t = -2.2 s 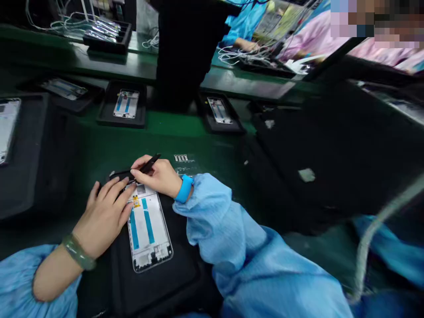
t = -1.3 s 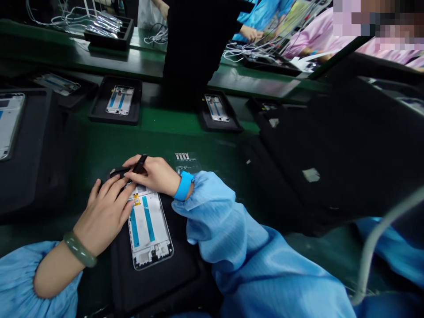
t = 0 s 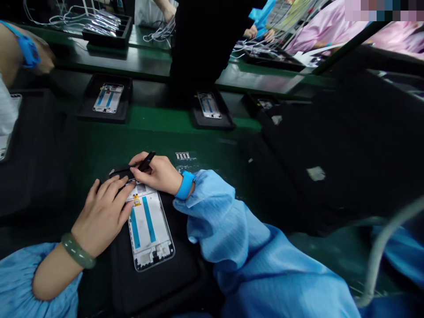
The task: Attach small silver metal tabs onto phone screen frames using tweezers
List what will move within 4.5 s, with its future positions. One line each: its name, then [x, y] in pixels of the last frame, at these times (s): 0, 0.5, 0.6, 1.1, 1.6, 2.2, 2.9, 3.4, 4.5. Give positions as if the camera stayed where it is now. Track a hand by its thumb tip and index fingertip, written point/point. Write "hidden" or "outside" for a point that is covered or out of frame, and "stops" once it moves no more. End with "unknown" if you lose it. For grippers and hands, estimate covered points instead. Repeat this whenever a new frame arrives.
black tweezers: [145, 163] [152, 157] [146, 161] [140, 168] [149, 152] [180, 105] [216, 146] [208, 144] [212, 143]
black tray with phone frame: [151, 231] [151, 231] [151, 231] [151, 231] [148, 224] [147, 110] [142, 90] stops
black tray with phone frame: [107, 98] [107, 98] [107, 98] [107, 98] [107, 98] [100, 76] [142, 176] [150, 223] [150, 223]
left hand: [131, 202]/[134, 183] [132, 202]/[135, 185] [131, 202]/[136, 185] [131, 202]/[136, 185] [129, 143]/[124, 138] [106, 101]/[103, 98] [144, 218]/[159, 207] [206, 232]/[202, 203] [196, 189]/[197, 175]
right hand: [133, 170]/[130, 165] [135, 166]/[134, 161] [133, 170]/[131, 164] [127, 177]/[125, 169] [148, 160]/[149, 156] [177, 111]/[180, 117] [201, 145]/[200, 148] [193, 145]/[195, 148] [204, 137]/[201, 140]

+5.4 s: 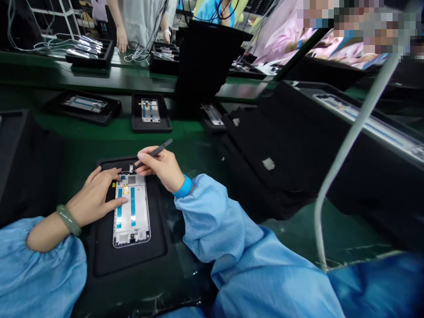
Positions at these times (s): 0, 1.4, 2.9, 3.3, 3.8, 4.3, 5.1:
black tweezers: [154, 153] [129, 171] [127, 167] [120, 174] [125, 171] [122, 174] [126, 166]
small silver metal tab: [131, 168] [111, 188] hidden hidden hidden hidden hidden
left hand: [126, 199]/[121, 180] [115, 216]/[112, 194] [116, 211]/[117, 189] stops
right hand: [138, 153]/[139, 153] [114, 177]/[116, 177] [115, 176]/[112, 170] [110, 179]/[105, 176] [112, 177]/[111, 174] [110, 179]/[107, 176] [114, 174]/[111, 168]

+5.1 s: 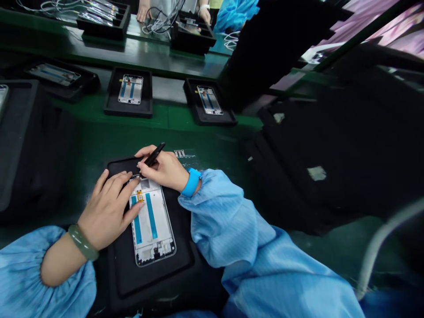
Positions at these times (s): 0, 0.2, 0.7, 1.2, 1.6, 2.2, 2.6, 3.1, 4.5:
black tweezers: [152, 156] [149, 159] [149, 156] [148, 160] [170, 136] [171, 135] [179, 104] [213, 139] [199, 140]
black tray with phone frame: [152, 225] [152, 225] [152, 225] [152, 225] [152, 225] [143, 186] [154, 101] [95, 85] [95, 85]
black tray with phone frame: [131, 90] [131, 90] [131, 90] [131, 90] [131, 90] [122, 82] [138, 88] [150, 202] [156, 203]
left hand: [140, 203]/[139, 180] [140, 202]/[139, 180] [140, 202]/[139, 180] [139, 202]/[139, 179] [142, 199]/[139, 181] [123, 101]/[128, 103] [140, 132]/[139, 130] [162, 261]/[171, 254] [198, 197]/[194, 178]
right hand: [140, 164]/[136, 157] [139, 166]/[133, 159] [136, 165]/[131, 157] [135, 168]/[129, 160] [161, 140]/[155, 138] [169, 138]/[167, 135] [176, 105]/[176, 111] [196, 139]/[198, 141] [187, 139]/[189, 140]

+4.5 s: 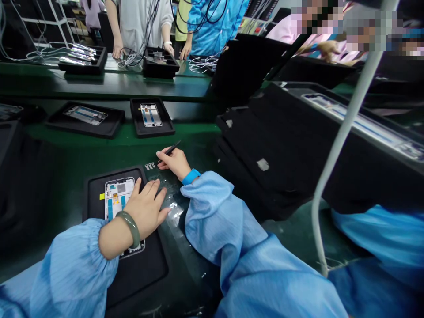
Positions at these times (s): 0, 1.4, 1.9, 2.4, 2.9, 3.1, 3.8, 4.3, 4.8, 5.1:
black tweezers: [168, 152] [179, 145] [149, 163] [130, 162] [134, 168] [132, 186] [142, 162] [129, 167] [131, 176] [127, 180]
small silver metal tab: hidden [157, 156] [121, 179] [106, 181] [111, 187] [109, 187] [108, 184] [107, 182] [108, 198] [107, 201]
left hand: [170, 207]/[167, 188] [165, 183]/[165, 172] [124, 184]/[124, 188] [110, 185]/[109, 190] [115, 191]/[113, 193] [115, 189]/[113, 192] [113, 196]/[107, 175] [110, 213]/[101, 186] [105, 221]/[112, 206] [105, 222]/[111, 208]
right hand: [157, 153]/[160, 154] [168, 143]/[167, 140] [130, 168]/[129, 159] [109, 170]/[111, 162] [114, 178]/[118, 173] [115, 190]/[106, 185] [123, 166]/[127, 154] [113, 169]/[117, 163] [112, 184]/[115, 178] [110, 189]/[111, 183]

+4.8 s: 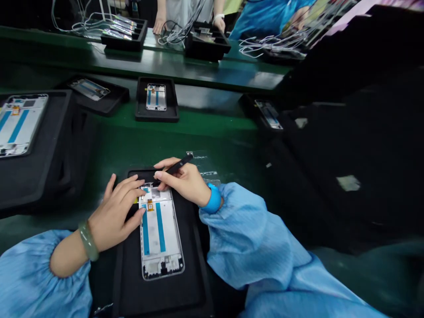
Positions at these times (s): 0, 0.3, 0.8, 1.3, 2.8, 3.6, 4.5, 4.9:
black tweezers: [174, 168] [170, 171] [168, 172] [167, 172] [163, 173] [165, 171] [160, 165] [160, 165]
right hand: [156, 173]/[156, 166] [153, 178]/[151, 171] [152, 179]/[150, 172] [151, 181]/[151, 177] [151, 178]/[147, 164] [153, 176]/[147, 163] [152, 172]/[142, 160] [152, 172]/[142, 160]

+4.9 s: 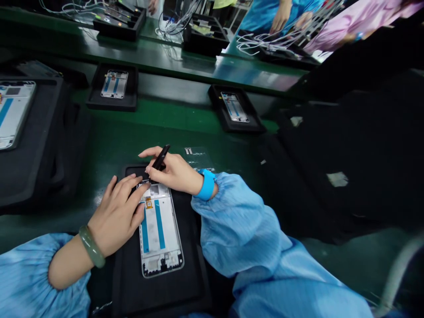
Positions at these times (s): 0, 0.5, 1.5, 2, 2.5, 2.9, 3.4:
black tweezers: [159, 161] [161, 167] [163, 168] [161, 170] [163, 171] [160, 178] [161, 179]
right hand: [150, 168]/[140, 156] [149, 173]/[142, 163] [149, 175]/[144, 164] [147, 177]/[141, 165] [149, 178]/[144, 168] [146, 183]/[142, 178] [147, 183]/[143, 179]

